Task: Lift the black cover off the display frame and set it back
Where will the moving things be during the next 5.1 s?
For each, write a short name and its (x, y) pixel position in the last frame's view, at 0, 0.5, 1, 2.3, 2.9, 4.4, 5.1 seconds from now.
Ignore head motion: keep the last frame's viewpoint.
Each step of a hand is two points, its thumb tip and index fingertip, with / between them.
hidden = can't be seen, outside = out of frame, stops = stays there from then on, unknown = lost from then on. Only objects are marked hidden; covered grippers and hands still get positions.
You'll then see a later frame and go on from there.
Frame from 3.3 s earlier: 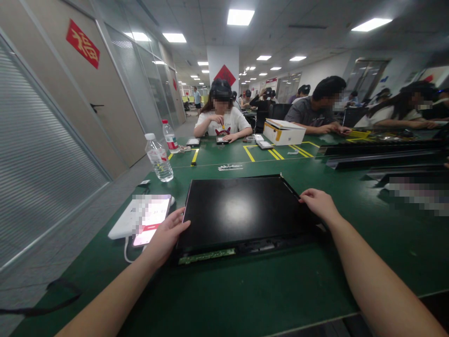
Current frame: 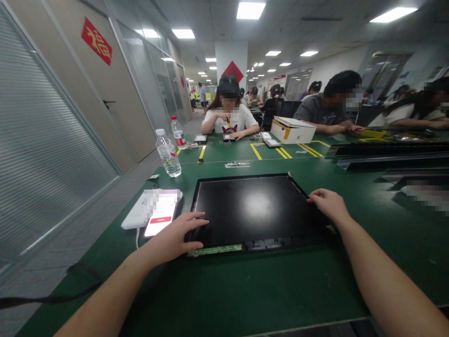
left hand: (200, 244)/(210, 223) (198, 244)/(213, 228) (197, 242)/(214, 229) (192, 223)/(196, 215) (189, 224)/(197, 215) (189, 220)/(197, 206) (195, 216)/(192, 203)

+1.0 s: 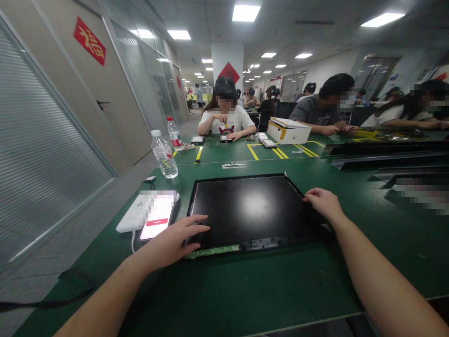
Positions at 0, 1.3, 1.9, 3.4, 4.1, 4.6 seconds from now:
left hand: (195, 244)/(211, 231) (189, 224)/(193, 216) (187, 226)/(194, 216) (186, 222)/(194, 208) (192, 217)/(189, 204) (198, 219)/(190, 203)

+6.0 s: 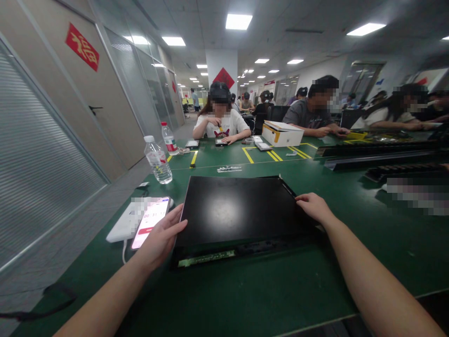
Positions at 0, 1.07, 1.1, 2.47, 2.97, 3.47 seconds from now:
black flat cover panel: (239, 206) (238, 198) (238, 197) (246, 197) (277, 184) (314, 175)
left hand: (191, 219)/(189, 202) (184, 216)/(181, 195) (183, 215)/(181, 195) (177, 212)/(183, 198) (198, 232)/(194, 208) (205, 242)/(205, 222)
right hand: (298, 202)/(294, 201) (300, 192)/(298, 189) (300, 192)/(298, 188) (308, 190)/(306, 195) (323, 186)/(323, 188) (341, 185)/(349, 191)

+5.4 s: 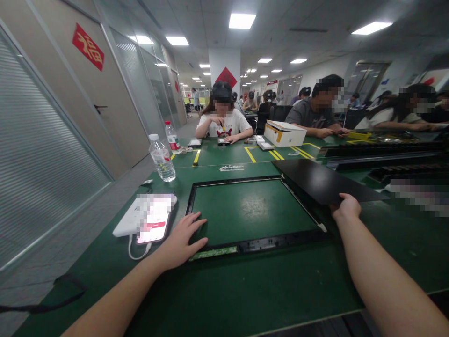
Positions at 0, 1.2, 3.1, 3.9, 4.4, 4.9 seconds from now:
black flat cover panel: (321, 180) (319, 179) (247, 194) (230, 199) (233, 201) (240, 204)
left hand: (206, 239)/(207, 222) (205, 239)/(207, 221) (177, 210)/(182, 195) (169, 205)/(175, 190) (179, 209)/(185, 190) (188, 214)/(192, 196)
right hand: (336, 196)/(345, 195) (331, 189)/(336, 187) (309, 192)/(300, 190) (298, 198)/(292, 194) (302, 194)/(297, 194) (306, 190)/(301, 193)

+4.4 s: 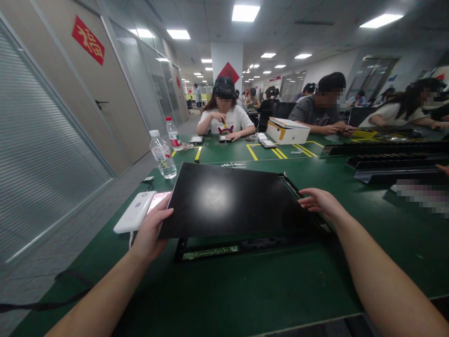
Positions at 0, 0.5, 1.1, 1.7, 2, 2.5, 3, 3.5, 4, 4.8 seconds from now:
black flat cover panel: (234, 199) (241, 202) (245, 204) stops
left hand: (179, 207)/(185, 188) (188, 212)/(192, 194) (193, 214)/(195, 197) (194, 216)/(193, 201) (193, 216)/(191, 200) (193, 215)/(193, 200) (195, 216)/(193, 200) stops

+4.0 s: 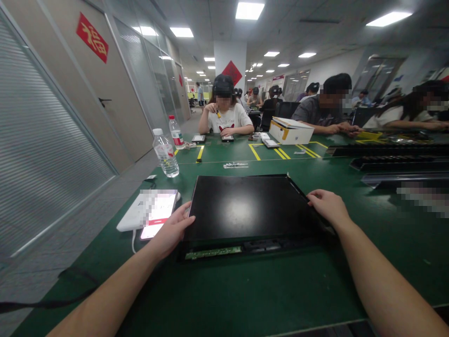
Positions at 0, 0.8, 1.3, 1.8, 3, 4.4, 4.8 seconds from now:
left hand: (200, 217)/(198, 201) (200, 217)/(197, 201) (200, 217)/(198, 200) (199, 217)/(196, 203) (199, 222)/(198, 212) (201, 226)/(199, 208) (201, 242)/(209, 224)

